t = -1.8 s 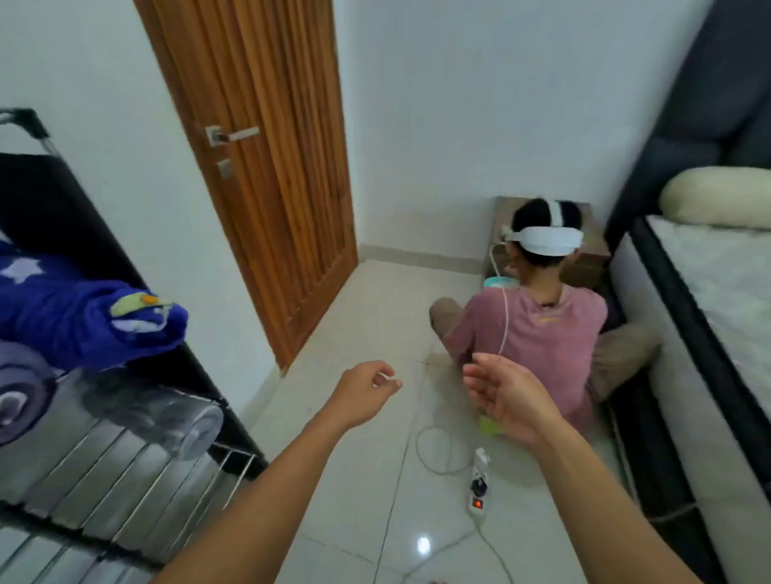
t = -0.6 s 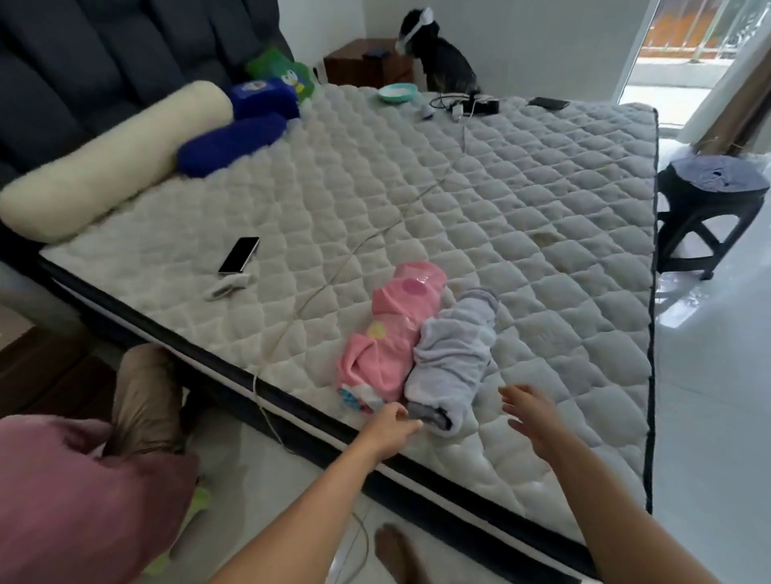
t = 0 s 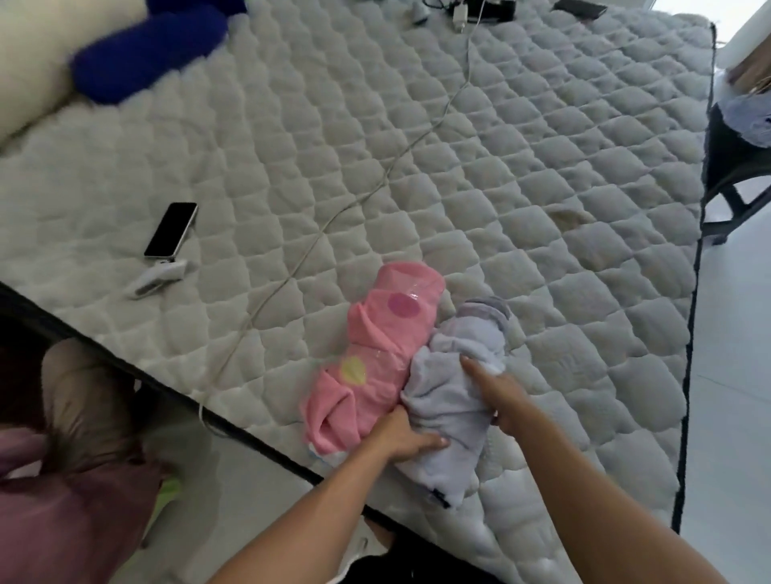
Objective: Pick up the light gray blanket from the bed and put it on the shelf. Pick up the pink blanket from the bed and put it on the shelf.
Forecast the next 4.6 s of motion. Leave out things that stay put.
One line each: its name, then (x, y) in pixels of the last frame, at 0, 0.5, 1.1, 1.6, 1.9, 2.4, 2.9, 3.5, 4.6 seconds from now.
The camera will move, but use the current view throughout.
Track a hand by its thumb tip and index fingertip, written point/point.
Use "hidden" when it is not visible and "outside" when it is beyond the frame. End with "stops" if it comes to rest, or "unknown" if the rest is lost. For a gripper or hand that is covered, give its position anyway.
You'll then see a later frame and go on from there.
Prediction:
light gray rolled blanket: (455, 397) (457, 395) (405, 339) outside hidden hidden hidden hidden hidden
left hand: (454, 444)/(417, 402) (471, 440)/(436, 412) (406, 415)/(359, 355) outside unknown
right hand: (462, 358)/(472, 360) (461, 352)/(469, 357) (418, 288)/(412, 276) outside unknown

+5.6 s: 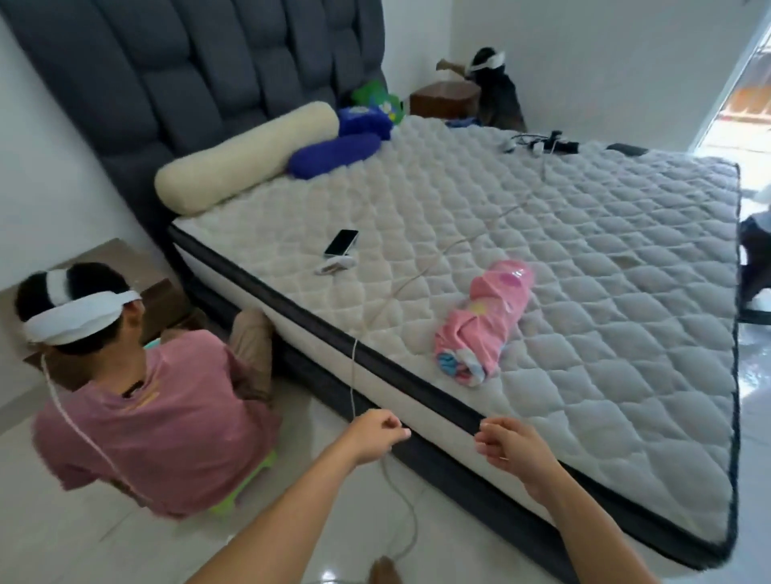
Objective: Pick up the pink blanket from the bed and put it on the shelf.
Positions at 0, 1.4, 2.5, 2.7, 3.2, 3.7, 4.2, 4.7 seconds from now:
pink rolled blanket with dots: (484, 321) (480, 319) (235, 408) outside hidden hidden hidden hidden
left hand: (410, 432)/(400, 437) (483, 308)/(465, 311) (274, 441)/(245, 430) outside unknown
right hand: (485, 430)/(478, 430) (488, 274)/(502, 301) (232, 376)/(211, 340) outside unknown

